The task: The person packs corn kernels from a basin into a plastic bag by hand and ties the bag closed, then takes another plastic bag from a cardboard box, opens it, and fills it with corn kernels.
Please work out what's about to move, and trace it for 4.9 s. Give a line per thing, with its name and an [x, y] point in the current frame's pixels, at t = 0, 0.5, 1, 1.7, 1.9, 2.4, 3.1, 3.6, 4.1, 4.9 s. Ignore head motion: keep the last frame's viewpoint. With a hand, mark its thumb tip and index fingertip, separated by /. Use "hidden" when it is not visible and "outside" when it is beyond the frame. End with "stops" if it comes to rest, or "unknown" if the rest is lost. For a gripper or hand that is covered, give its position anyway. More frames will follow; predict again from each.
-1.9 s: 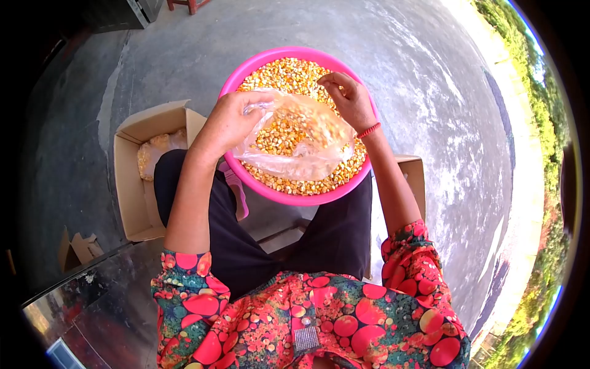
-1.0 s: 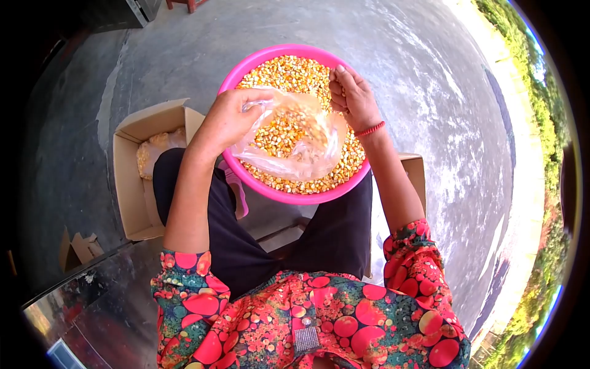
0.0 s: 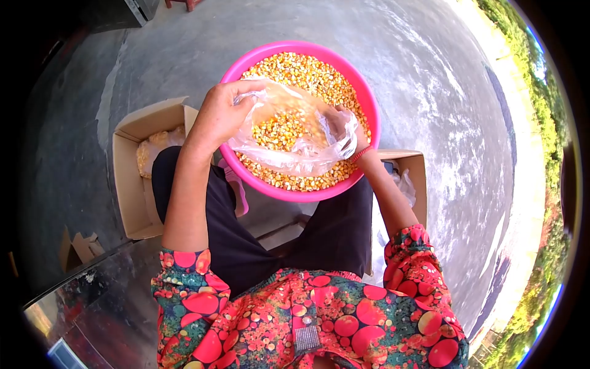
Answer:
clear plastic bag of corn: [290, 129] [290, 129] [275, 127] [284, 94] [299, 100] [298, 99] [286, 104] [298, 104] [304, 103] [294, 105]
left hand: [251, 100]/[261, 88] [252, 99]/[262, 89] [242, 97]/[255, 82] [251, 93]/[254, 67] [263, 105]/[272, 78] [262, 104]/[271, 79] [257, 107]/[269, 76] [265, 114]/[279, 80] stops
right hand: [324, 127]/[324, 118] [341, 60]/[335, 72] [295, 142]/[284, 126] [302, 125]/[295, 114] [288, 170]/[280, 163] [298, 154]/[300, 148] [291, 89]/[289, 87] [340, 108]/[335, 86] [317, 144]/[324, 129] [330, 69]/[316, 84]

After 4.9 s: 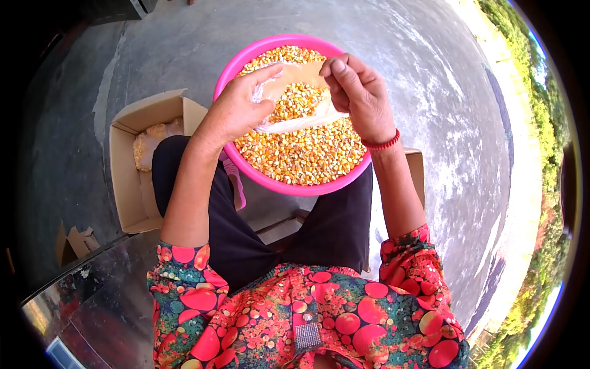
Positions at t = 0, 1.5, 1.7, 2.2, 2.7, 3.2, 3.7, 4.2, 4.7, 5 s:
right hand: [338, 62]/[323, 77] [311, 120]/[314, 130] [328, 58]/[320, 72] [321, 132]/[325, 132] [283, 158]/[285, 149] [322, 101]/[316, 117] [303, 91]/[299, 85] [271, 169]/[266, 160] [302, 143]/[307, 141] [322, 71]/[322, 87]

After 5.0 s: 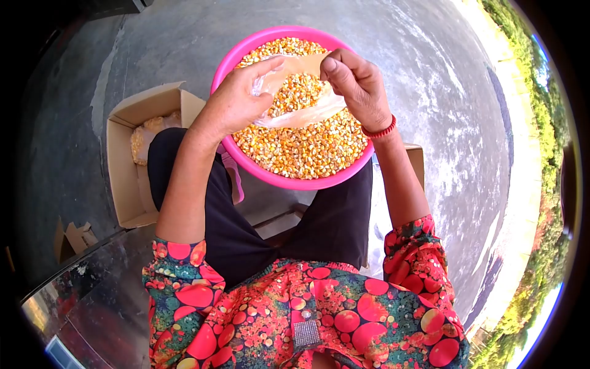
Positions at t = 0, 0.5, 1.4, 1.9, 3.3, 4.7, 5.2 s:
right hand: [323, 61]/[323, 78] [321, 88]/[325, 98] [297, 139]/[298, 137] [294, 69]/[296, 68] [307, 94]/[318, 95] [298, 143]/[298, 137] [294, 81]/[294, 76]

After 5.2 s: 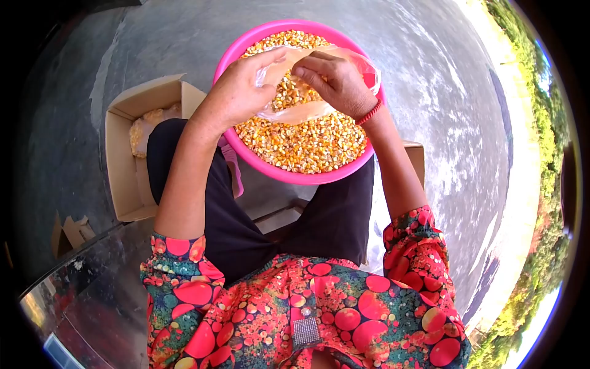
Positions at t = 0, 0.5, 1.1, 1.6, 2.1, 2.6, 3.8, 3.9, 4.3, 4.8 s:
clear plastic bag of corn: [295, 88] [311, 83] [310, 82] [302, 85] [309, 80] [329, 52] [326, 72] [326, 73] [328, 72] [313, 71]
left hand: [267, 85]/[283, 49] [270, 86]/[289, 51] [266, 84]/[285, 50] [268, 85]/[285, 51] [262, 79]/[280, 45] [274, 38]/outside [277, 70]/[286, 36] stops
right hand: [300, 73]/[300, 69] [339, 128]/[345, 125] [291, 144]/[291, 137] [320, 61]/[318, 63] [373, 66]/[377, 49] [425, 39]/[410, 27] [278, 140]/[282, 135] [287, 139]/[291, 134] [294, 127]/[297, 125] [324, 44]/[324, 47]

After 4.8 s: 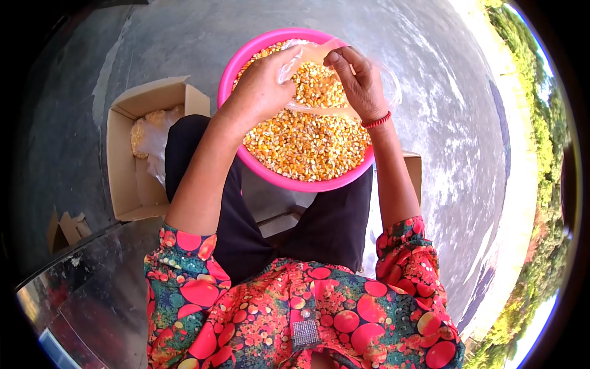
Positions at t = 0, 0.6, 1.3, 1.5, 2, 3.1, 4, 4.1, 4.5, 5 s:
clear plastic bag of corn: [318, 81] [327, 83] [313, 87] [309, 84] [317, 89] [328, 102] [346, 102] [337, 94] [344, 97] [376, 148]
pink basin of corn kernels: [301, 111] [301, 111] [301, 111] [301, 111] [309, 104] [313, 112] [329, 122] [326, 120] [338, 128] [338, 129]
left hand: [286, 82]/[297, 47] [289, 77]/[299, 46] [256, 100]/[259, 65] [256, 113]/[256, 85] [261, 128]/[267, 117] [291, 166]/[297, 163] [330, 105]/[308, 69] [333, 81]/[309, 55] [352, 57]/[346, 52] [365, 147]/[368, 138]
right hand: [331, 56]/[330, 59] [287, 131]/[288, 127] [290, 152]/[294, 149] [330, 171]/[334, 157] [363, 180]/[371, 167] stops

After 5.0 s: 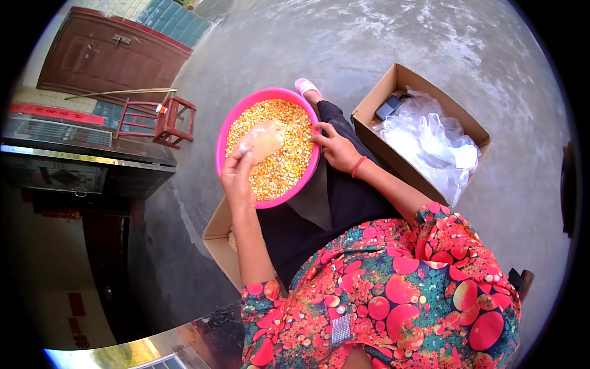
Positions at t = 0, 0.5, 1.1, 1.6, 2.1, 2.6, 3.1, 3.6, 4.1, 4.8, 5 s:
clear plastic bag of corn: [260, 143] [265, 158] [243, 150] [270, 173] [271, 181] [272, 187] [275, 194] [266, 201] [300, 174] [282, 192] [285, 191]
left hand: [249, 153]/[246, 148] [281, 196]/[277, 190] [278, 196]/[247, 186] [282, 174]/[245, 163] [270, 170]/[252, 164] [252, 174]/[253, 165] [239, 180]/[252, 186] [248, 179]/[254, 180] [297, 183]/[291, 169] [240, 189]/[252, 167] [251, 191]/[264, 169]
right hand: [324, 150]/[312, 140] [284, 197]/[277, 188] [213, 140]/[214, 133] [205, 165]/[204, 164] [248, 242]/[251, 231] [261, 165]/[252, 159] [278, 153]/[264, 159] [284, 220]/[256, 178] [280, 203]/[270, 188] [260, 184]/[259, 186] [272, 196]/[256, 179]

